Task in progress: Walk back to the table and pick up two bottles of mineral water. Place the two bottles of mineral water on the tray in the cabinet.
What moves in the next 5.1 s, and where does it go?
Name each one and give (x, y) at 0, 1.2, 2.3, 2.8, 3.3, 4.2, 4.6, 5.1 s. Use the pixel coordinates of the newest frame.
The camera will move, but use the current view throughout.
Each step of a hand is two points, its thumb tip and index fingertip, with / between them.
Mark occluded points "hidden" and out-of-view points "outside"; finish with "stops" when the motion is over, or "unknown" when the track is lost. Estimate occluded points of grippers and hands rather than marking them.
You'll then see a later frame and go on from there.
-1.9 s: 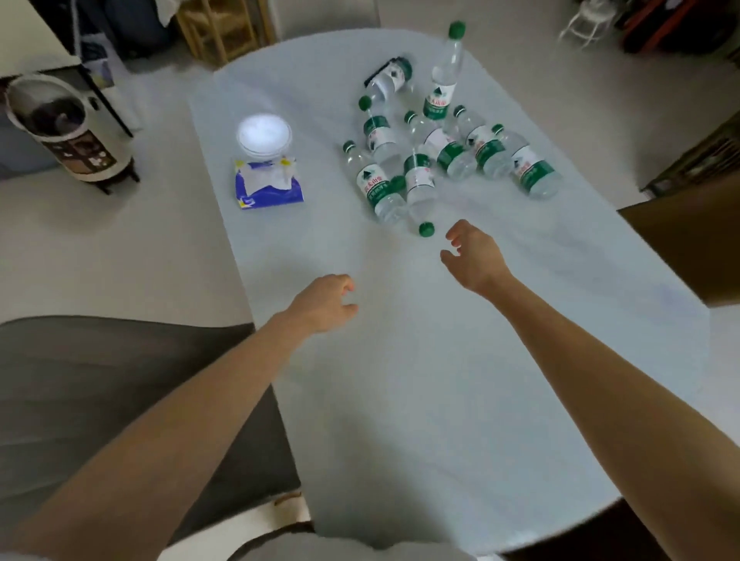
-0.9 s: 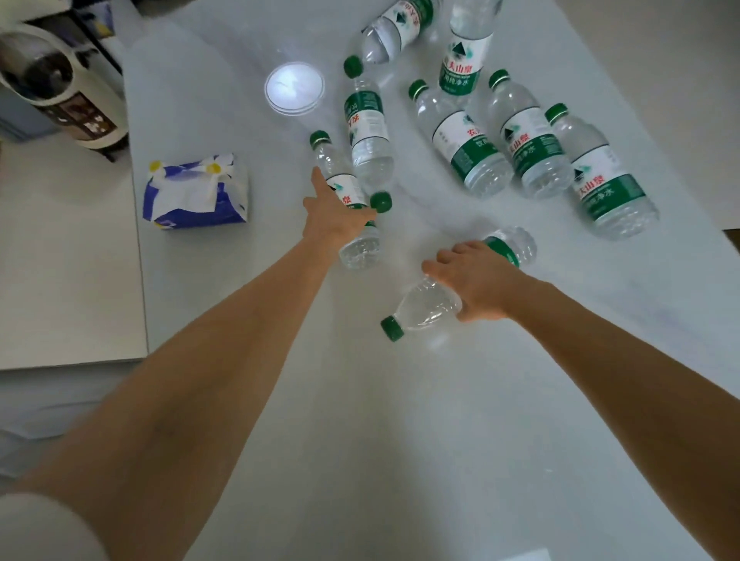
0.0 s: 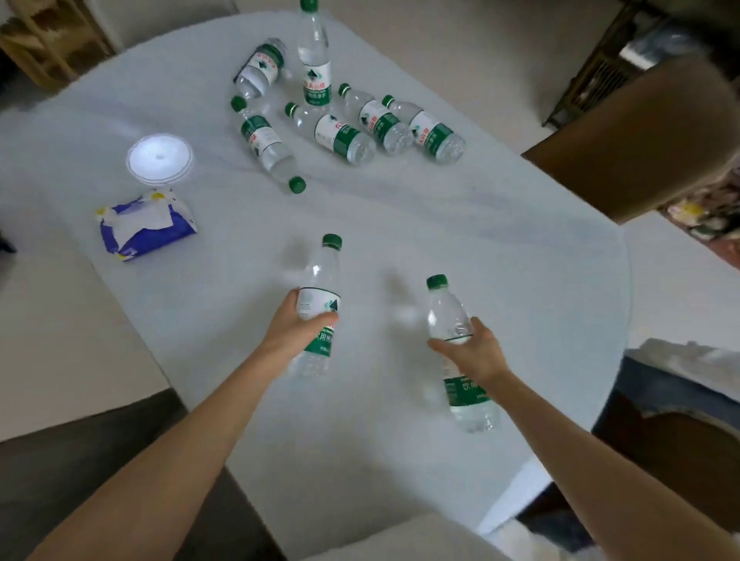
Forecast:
green-capped water bottle: (459, 356) hidden hidden hidden hidden outside outside outside
green-capped water bottle: (319, 307) hidden hidden hidden hidden outside outside outside

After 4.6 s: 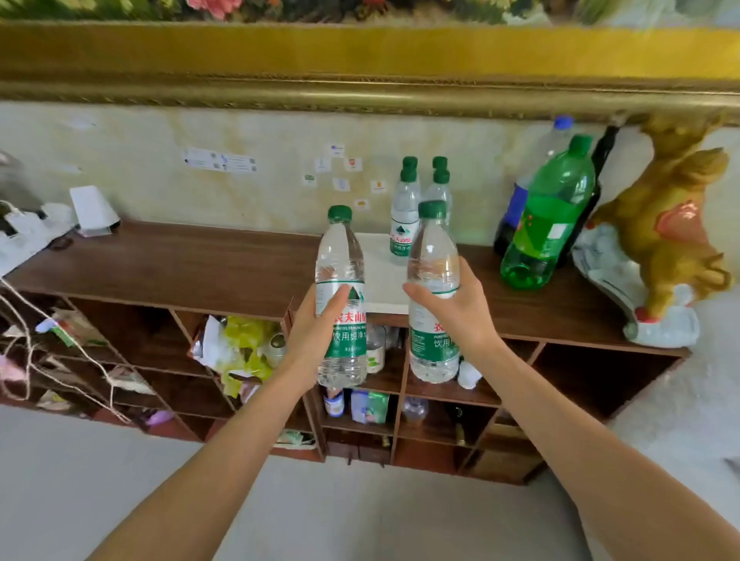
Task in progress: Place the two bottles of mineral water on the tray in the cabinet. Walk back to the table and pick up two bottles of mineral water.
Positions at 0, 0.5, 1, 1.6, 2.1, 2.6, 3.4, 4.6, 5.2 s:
green-capped water bottle: (434, 294) (361, 211) (355, 198) (350, 196) (374, 193) (374, 199) (372, 197) hidden hidden
green-capped water bottle: (341, 298) (306, 214) (305, 203) (314, 200) (345, 194) (349, 204) (354, 205) hidden hidden
left hand: (347, 286)/(344, 275) (311, 205)/(310, 205) (310, 195)/(308, 195) (319, 192)/(314, 191) (355, 205)/(348, 188) (350, 224)/(352, 198) (354, 225)/(352, 202) outside unknown
right hand: (403, 286)/(426, 263) (337, 209)/(367, 192) (334, 197)/(366, 183) (342, 192)/(351, 174) (365, 188)/(376, 166) (370, 193)/(374, 173) (373, 192)/(373, 171) outside outside

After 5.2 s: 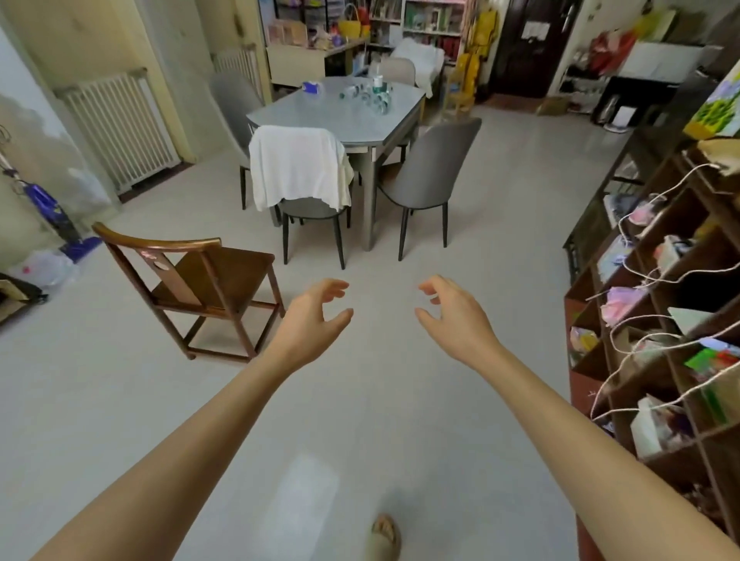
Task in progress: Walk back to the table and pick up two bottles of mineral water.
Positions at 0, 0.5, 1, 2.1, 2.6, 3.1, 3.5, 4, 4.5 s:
left hand: (353, 307)/(349, 280) (396, 181)/(396, 171) (453, 131)/(455, 126) (535, 92)/(536, 91) (501, 82)/(497, 81) (437, 79)/(430, 78) (403, 90)/(391, 85) (389, 109)/(378, 106) (401, 110)/(395, 109)
right hand: (419, 305)/(421, 287) (433, 188)/(436, 182) (481, 134)/(485, 131) (546, 94)/(549, 93) (509, 80)/(507, 79) (440, 74)/(436, 73) (402, 80)/(397, 79) (383, 100)/(375, 99) (391, 99)/(384, 100)

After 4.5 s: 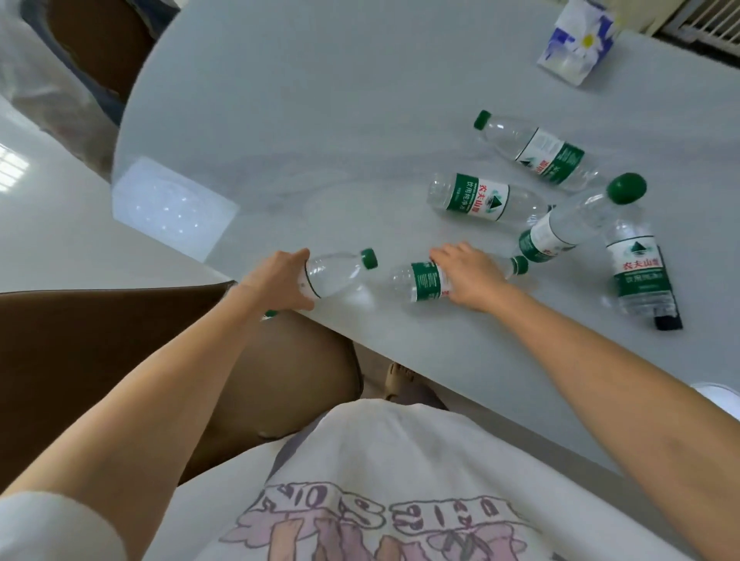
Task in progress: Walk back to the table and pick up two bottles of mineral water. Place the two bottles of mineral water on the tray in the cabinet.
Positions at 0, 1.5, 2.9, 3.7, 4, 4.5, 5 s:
green-capped water bottle: (310, 281) outside outside outside outside outside outside
green-capped water bottle: (453, 278) outside outside outside outside outside outside
left hand: (307, 299)/(298, 274) outside outside outside outside outside outside
right hand: (448, 287)/(432, 256) outside outside outside outside outside outside

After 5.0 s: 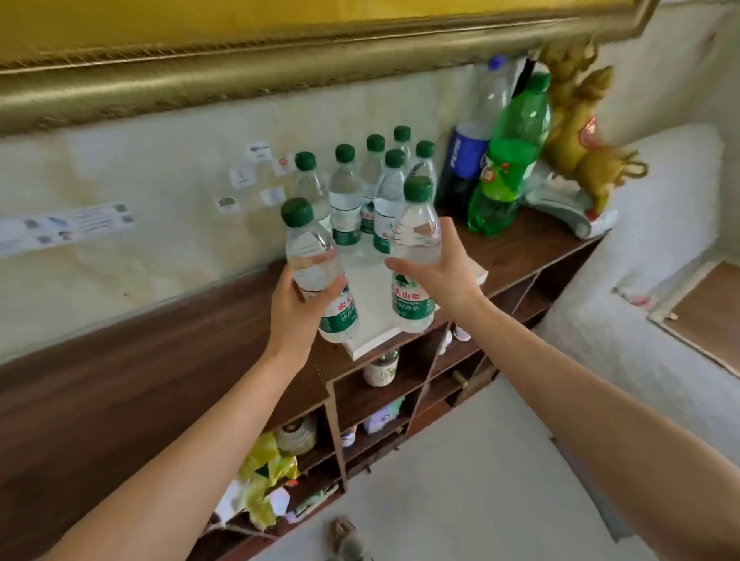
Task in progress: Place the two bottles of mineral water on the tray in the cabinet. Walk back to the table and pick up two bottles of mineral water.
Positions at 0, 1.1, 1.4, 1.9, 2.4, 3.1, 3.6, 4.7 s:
green-capped water bottle: (321, 273) (344, 223) (339, 218) (339, 213) (344, 212) (350, 247) hidden hidden
green-capped water bottle: (415, 257) (388, 218) (370, 203) (368, 202) (375, 200) (383, 235) hidden hidden
left hand: (345, 281)/(326, 257) (356, 264)/(326, 233) (349, 260)/(316, 236) (349, 252)/(317, 231) (351, 253)/(317, 233) (207, 491)/(198, 477) unknown
right hand: (384, 258)/(417, 227) (397, 240)/(367, 195) (371, 224)/(344, 175) (374, 224)/(355, 175) (371, 224)/(345, 174) (252, 405)/(220, 371) unknown

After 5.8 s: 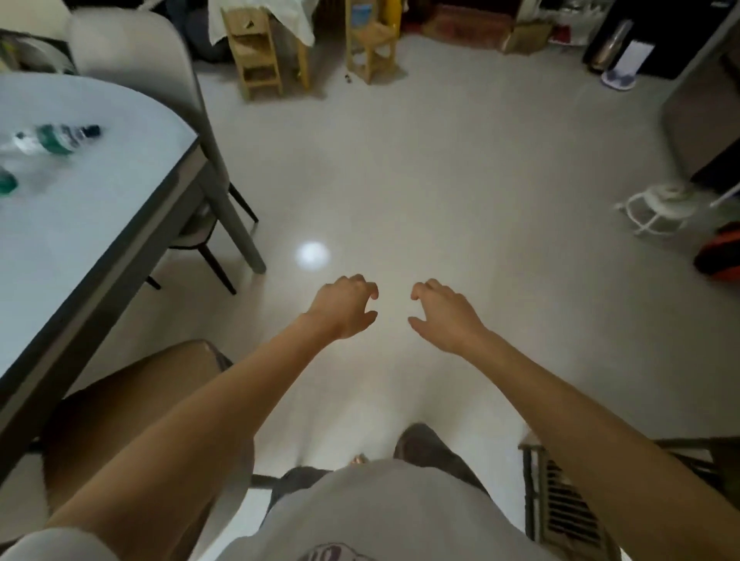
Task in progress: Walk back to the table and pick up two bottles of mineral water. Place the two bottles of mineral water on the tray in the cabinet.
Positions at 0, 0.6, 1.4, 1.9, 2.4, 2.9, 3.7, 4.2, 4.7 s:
green-capped water bottle: outside outside outside outside (19, 175) (37, 187) (368, 307) outside outside
green-capped water bottle: (46, 140) (46, 140) (46, 140) (23, 143) (38, 153) (8, 146) (304, 320) outside outside
left hand: (376, 308)/(375, 290) (192, 190)/(181, 182) (15, 157)/outside outside (27, 166)/(20, 172) (7, 173)/(28, 193) (362, 329)/(353, 327) outside unknown
right hand: (410, 313)/(414, 292) (235, 169)/(223, 159) (52, 130)/(36, 118) (33, 148)/(9, 132) (38, 158)/(30, 150) outside (320, 323)/(319, 332) outside outside

